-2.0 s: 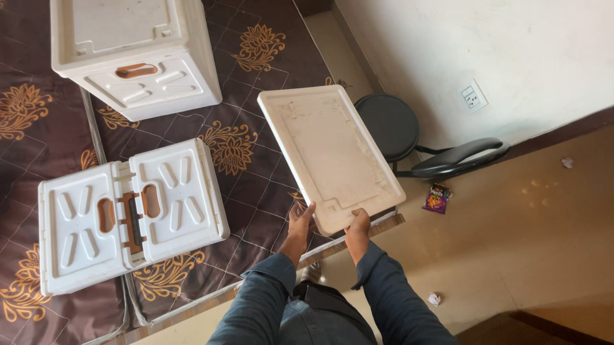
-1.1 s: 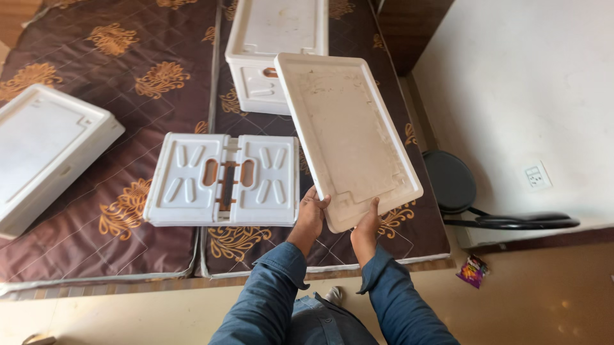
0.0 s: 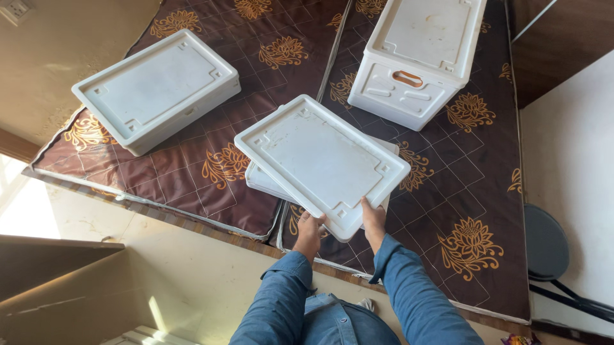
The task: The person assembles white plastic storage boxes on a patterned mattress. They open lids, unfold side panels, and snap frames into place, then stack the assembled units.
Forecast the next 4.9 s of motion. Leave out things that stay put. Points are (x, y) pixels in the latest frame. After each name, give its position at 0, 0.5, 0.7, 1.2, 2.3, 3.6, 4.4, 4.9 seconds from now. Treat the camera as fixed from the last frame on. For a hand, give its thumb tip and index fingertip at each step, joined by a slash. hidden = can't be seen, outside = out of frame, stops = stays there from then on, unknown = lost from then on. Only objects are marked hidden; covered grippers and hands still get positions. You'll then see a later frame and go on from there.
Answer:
white plastic lid with scuff marks: (322, 164) (327, 173) (325, 176) (319, 165) (315, 161) (312, 144) (241, 105) (165, 84)
folded white plastic box: (261, 179) (261, 179) (261, 179) hidden hidden (286, 175) (221, 133) (177, 111)
left hand: (323, 213)/(320, 207) (323, 212)/(316, 210) (327, 217)/(320, 216) (324, 209)/(307, 209) (320, 200)/(298, 197) (298, 162)/(275, 167) (229, 120)/(219, 123) (165, 120)/(162, 121)
right hand: (364, 197)/(366, 199) (376, 204)/(386, 210) (377, 203)/(391, 206) (378, 189)/(382, 189) (375, 185)/(374, 188) (357, 196)/(347, 194) (297, 162)/(290, 163) (237, 120)/(238, 129)

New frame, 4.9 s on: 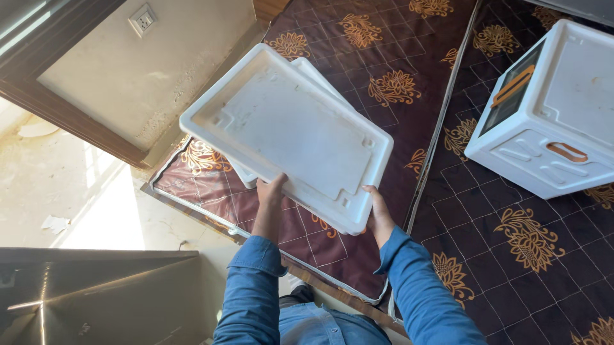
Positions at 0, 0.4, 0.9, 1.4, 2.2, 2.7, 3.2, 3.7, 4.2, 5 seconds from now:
white plastic lid with scuff marks: (288, 134) (280, 157) (280, 143) (280, 137) (279, 119) (273, 116) (276, 115) (277, 111) (283, 108) (268, 109)
folded white plastic box: (292, 164) (251, 137) (209, 109) (251, 195) hidden hidden hidden hidden hidden (292, 152)
left hand: (283, 176)/(275, 171) (270, 196)/(268, 195) (280, 186)/(273, 186) (291, 172)/(286, 175) (300, 150)/(304, 156) (283, 156)/(289, 162) (274, 160)/(275, 172) (253, 174)/(237, 192) (245, 172)/(235, 176) (258, 194)/(259, 195)
right hand: (367, 188)/(355, 190) (347, 182)/(347, 178) (341, 189)/(340, 199) (354, 163)/(356, 172) (354, 104)/(359, 112) (349, 98)/(352, 106) (353, 107)/(356, 112) (336, 112)/(345, 117) (293, 137)/(305, 145) (309, 157)/(313, 164)

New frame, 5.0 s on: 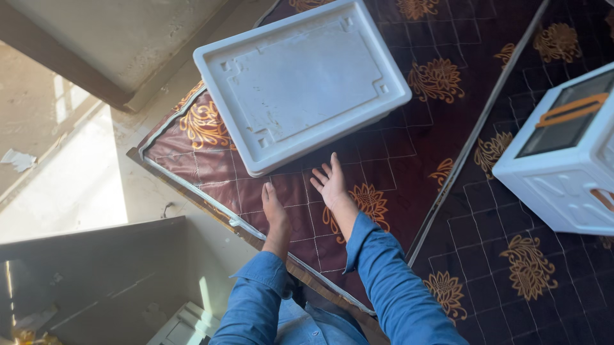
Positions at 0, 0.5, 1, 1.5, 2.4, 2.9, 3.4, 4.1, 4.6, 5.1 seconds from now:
white plastic lid with yellow stain: (606, 144) (606, 144) (606, 144) (606, 144) (606, 144) (606, 144) (606, 144) (607, 155) (597, 164) (573, 187)
white storage box with orange handles: (561, 158) (561, 158) (561, 158) (561, 158) (561, 158) (561, 158) (561, 158) (520, 206) (513, 213) (493, 233)
left hand: (267, 186)/(266, 184) (325, 214)/(329, 205) (395, 270)/(398, 255) (458, 313)/(458, 295) (517, 292)/(514, 278) (540, 275)/(533, 258) (585, 256)/(591, 236) (601, 224)/outside (591, 228)/(609, 225) (562, 253)/(580, 249)
right hand: (336, 156)/(335, 160) (399, 230)/(388, 221) (485, 326)/(465, 299) outside (565, 341)/(551, 324) (599, 314)/(585, 302) outside outside outside outside

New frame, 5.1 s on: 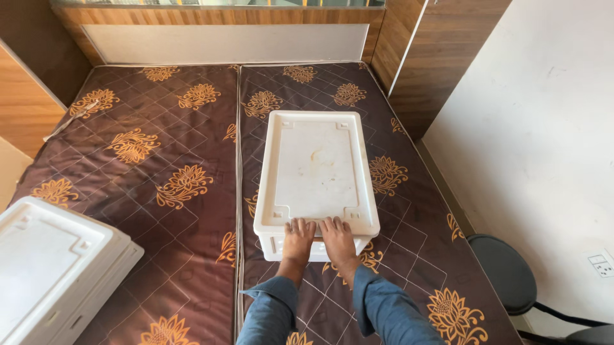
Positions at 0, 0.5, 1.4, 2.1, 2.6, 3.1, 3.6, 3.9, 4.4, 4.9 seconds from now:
white plastic lid with yellow stain: (316, 171) (315, 225) (304, 262) (278, 274) (279, 266) (281, 271) (281, 278) (281, 279) (279, 275) (299, 270)
white storage box with orange handles: (316, 238) (314, 288) (308, 318) (274, 318) (274, 302) (273, 300) (270, 300) (272, 294) (319, 244) (319, 244)
left hand: (306, 234)/(308, 223) (301, 301)/(305, 289) outside/(292, 323) (230, 341)/(211, 326) (256, 332)/(241, 322) (266, 320)/(249, 317) (270, 321)/(245, 318) (276, 319)/(254, 317) (280, 326)/(268, 318) (279, 336)/(275, 323)
right hand: (326, 232)/(324, 225) (325, 306)/(323, 300) outside/(362, 340) outside outside outside outside outside (323, 320)/(324, 303) (326, 329)/(341, 298)

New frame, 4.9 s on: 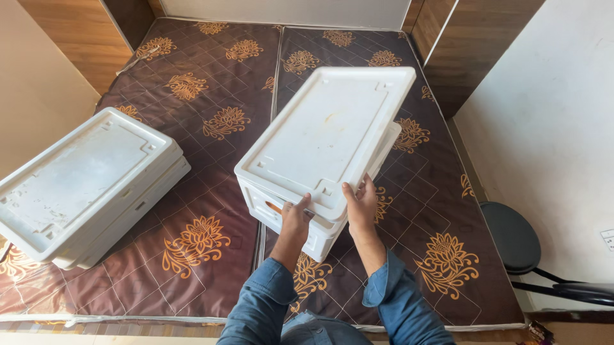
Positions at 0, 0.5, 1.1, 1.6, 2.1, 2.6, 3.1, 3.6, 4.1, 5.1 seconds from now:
white plastic lid with yellow stain: (328, 136) (288, 134) (196, 149) (114, 174) (96, 184) (79, 178) (69, 178) stops
white storage box with orange handles: (302, 216) (302, 216) (302, 216) (302, 216) (302, 216) (302, 216) (302, 216) (302, 216) (266, 156) (299, 157)
left hand: (307, 194)/(304, 191) (282, 200)/(276, 193) (189, 209)/(184, 203) (74, 234)/(75, 227) (66, 248)/(54, 245) (53, 252)/(33, 255) (84, 240)/(61, 238) (168, 215)/(158, 200) (228, 209)/(226, 188) (280, 212)/(279, 192)
right hand: (344, 186)/(357, 171) (319, 188)/(328, 172) (234, 187)/(244, 177) (162, 186)/(166, 185) (136, 206)/(141, 204) (118, 208)/(125, 213) (140, 202)/(147, 202) (185, 197)/(188, 192) (241, 191)/(246, 182) (282, 207)/(284, 205)

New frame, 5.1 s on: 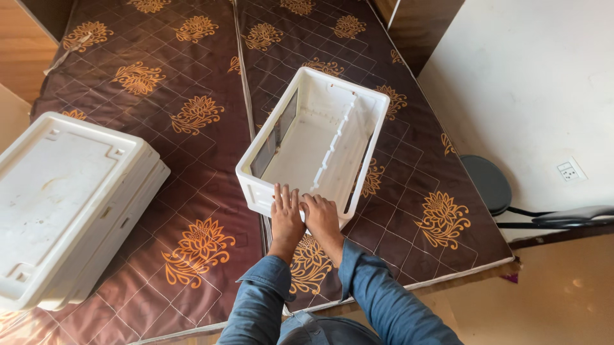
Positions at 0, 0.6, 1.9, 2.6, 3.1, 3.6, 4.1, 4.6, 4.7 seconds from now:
left hand: (299, 209)/(295, 188) (306, 201)/(292, 201) (316, 194)/(297, 197) (282, 194)/(293, 198) (281, 190)/(291, 199) (286, 187)/(293, 195) (307, 182)/(298, 183) stops
right hand: (302, 204)/(304, 201) (345, 197)/(365, 187) (352, 195)/(350, 192) (292, 198)/(295, 190) (287, 196)/(291, 191) (287, 192)/(287, 187) (355, 182)/(371, 177) (360, 172)/(355, 180) (361, 173)/(355, 180)

